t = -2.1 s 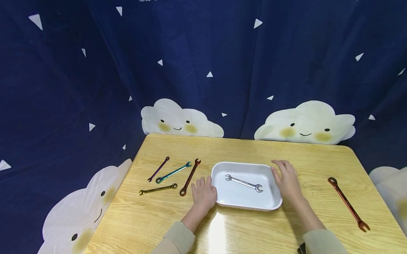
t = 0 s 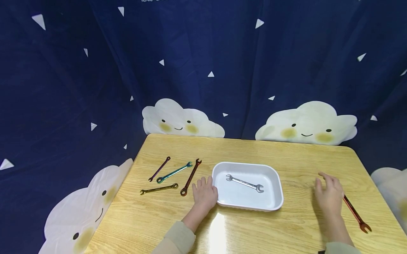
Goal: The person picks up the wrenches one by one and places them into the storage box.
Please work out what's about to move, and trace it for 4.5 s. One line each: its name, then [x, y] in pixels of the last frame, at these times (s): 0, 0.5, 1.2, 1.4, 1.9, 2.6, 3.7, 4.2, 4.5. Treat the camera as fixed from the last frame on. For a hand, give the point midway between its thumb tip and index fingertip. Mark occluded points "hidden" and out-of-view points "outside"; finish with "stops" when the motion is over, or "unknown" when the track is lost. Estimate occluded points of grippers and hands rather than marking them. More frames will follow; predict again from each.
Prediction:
right hand: [320, 177] [330, 180] [339, 187] [340, 188] [343, 190] stops

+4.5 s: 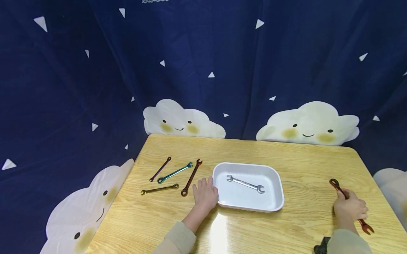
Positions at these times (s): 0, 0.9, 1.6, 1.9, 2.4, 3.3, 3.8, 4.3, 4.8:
large red combination wrench: [352, 205] [349, 204] [344, 202] [341, 199] [336, 194] [324, 184] [317, 181] [306, 179] [298, 177]
right hand: [345, 190] [343, 187] [338, 185] [334, 183] [329, 179] [315, 171] [306, 169] [295, 168] [287, 167]

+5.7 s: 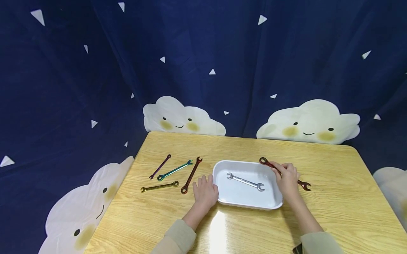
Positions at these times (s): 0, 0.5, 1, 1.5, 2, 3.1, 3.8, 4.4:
large red combination wrench: [285, 174] [276, 173] [267, 175] [260, 177] [255, 178] [249, 180] [245, 181] [244, 182]
right hand: [273, 166] [263, 167] [254, 170] [248, 174] [243, 177] [237, 181] [234, 182] [232, 183]

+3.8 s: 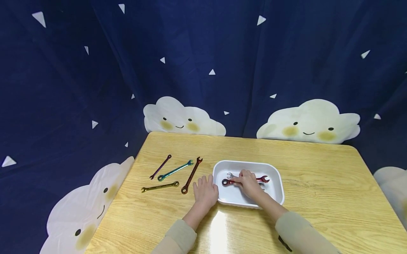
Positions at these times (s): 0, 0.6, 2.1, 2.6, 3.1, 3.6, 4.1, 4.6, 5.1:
right hand: [234, 182] [232, 183] [231, 185] [232, 183] [239, 178] [259, 172] [276, 175] [280, 179] [281, 181]

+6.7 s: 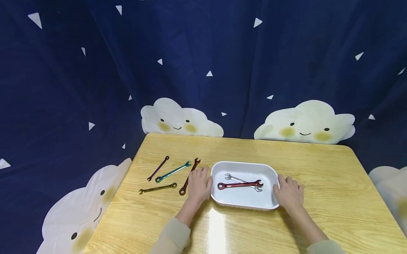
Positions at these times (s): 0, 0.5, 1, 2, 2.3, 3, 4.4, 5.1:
left hand: [211, 172] [202, 168] [197, 166] [197, 166] [197, 166] [197, 166] [198, 166] [201, 164]

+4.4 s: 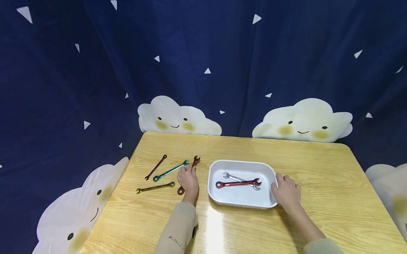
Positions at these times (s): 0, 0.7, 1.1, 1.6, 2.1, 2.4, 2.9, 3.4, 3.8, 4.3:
medium red combination wrench: [189, 175] [192, 174] [194, 171] [200, 167] [208, 165] [213, 165] [223, 168] [230, 172] [235, 176] [236, 182]
left hand: [196, 165] [199, 163] [201, 160] [208, 158] [217, 156] [224, 158] [235, 162] [244, 168] [249, 174] [251, 181]

